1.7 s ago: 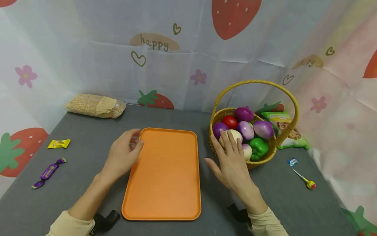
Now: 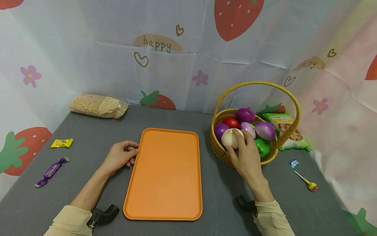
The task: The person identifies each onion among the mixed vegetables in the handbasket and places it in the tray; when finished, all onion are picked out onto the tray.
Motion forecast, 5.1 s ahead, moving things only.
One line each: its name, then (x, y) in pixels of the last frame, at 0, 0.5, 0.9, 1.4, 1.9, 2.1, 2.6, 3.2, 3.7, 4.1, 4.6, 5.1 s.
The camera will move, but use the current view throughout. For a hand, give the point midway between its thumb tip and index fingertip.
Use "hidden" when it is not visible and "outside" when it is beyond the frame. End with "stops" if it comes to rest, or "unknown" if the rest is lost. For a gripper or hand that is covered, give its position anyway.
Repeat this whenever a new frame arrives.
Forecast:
large white onion with purple base: (232, 138) (217, 143) (177, 168) (153, 193) (146, 196) stops
right hand: (225, 137) (211, 143) (177, 169) (152, 191) (146, 192) (144, 192) (144, 189) (144, 191) (199, 147) (240, 139) (238, 147) (237, 147)

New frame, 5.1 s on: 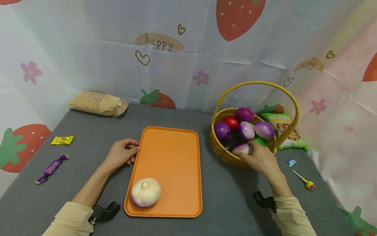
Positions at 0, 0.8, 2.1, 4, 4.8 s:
smaller white onion with purple base: (242, 151) (245, 145) (175, 195) (171, 195) (170, 195)
right hand: (236, 146) (239, 138) (172, 195) stops

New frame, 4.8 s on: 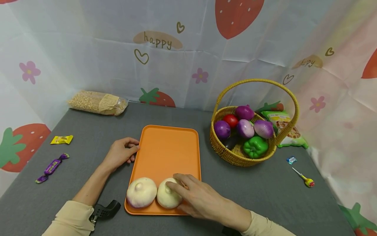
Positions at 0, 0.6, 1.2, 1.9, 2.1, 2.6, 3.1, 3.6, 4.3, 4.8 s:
light purple onion: (263, 128) (263, 128) (263, 128) (263, 128) (261, 128) (256, 135) (255, 132) (212, 168) (196, 190) (194, 190)
right hand: (172, 190) (171, 190) (217, 138) (250, 125) (249, 127) (249, 131) (245, 130) (207, 165) (189, 187) (188, 186)

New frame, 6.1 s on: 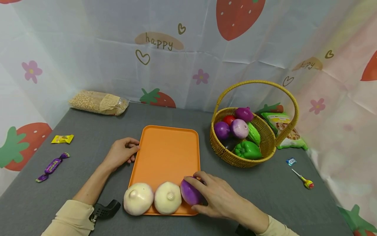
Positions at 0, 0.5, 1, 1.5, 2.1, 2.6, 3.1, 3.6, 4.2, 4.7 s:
magenta onion: (244, 115) (244, 115) (244, 115) (244, 115) (244, 115) (240, 113) (241, 114) (244, 111) (218, 134) (189, 161)
right hand: (185, 188) (185, 188) (185, 187) (214, 137) (237, 104) (234, 109) (234, 113) (236, 109) (212, 133) (185, 161)

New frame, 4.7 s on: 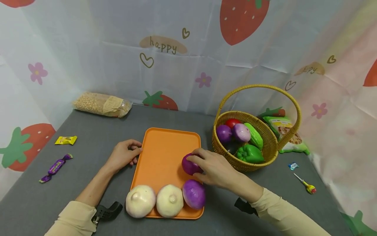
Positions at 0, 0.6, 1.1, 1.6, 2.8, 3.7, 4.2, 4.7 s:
magenta onion: (191, 164) (192, 167) (192, 166) (191, 160) (192, 160) (172, 159) stops
right hand: (188, 163) (190, 167) (189, 165) (189, 159) (191, 153) (232, 122) (230, 130) (228, 123)

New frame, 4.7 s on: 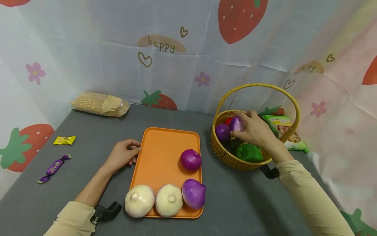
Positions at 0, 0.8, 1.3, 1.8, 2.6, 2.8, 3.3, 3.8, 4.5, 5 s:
dark purple onion with pale base: (237, 125) (209, 157) (197, 161) (193, 163) (191, 159) stops
right hand: (227, 123) (203, 154) (194, 159) (189, 159) (190, 158) (189, 158) (189, 159) (194, 150) (219, 121) (216, 131)

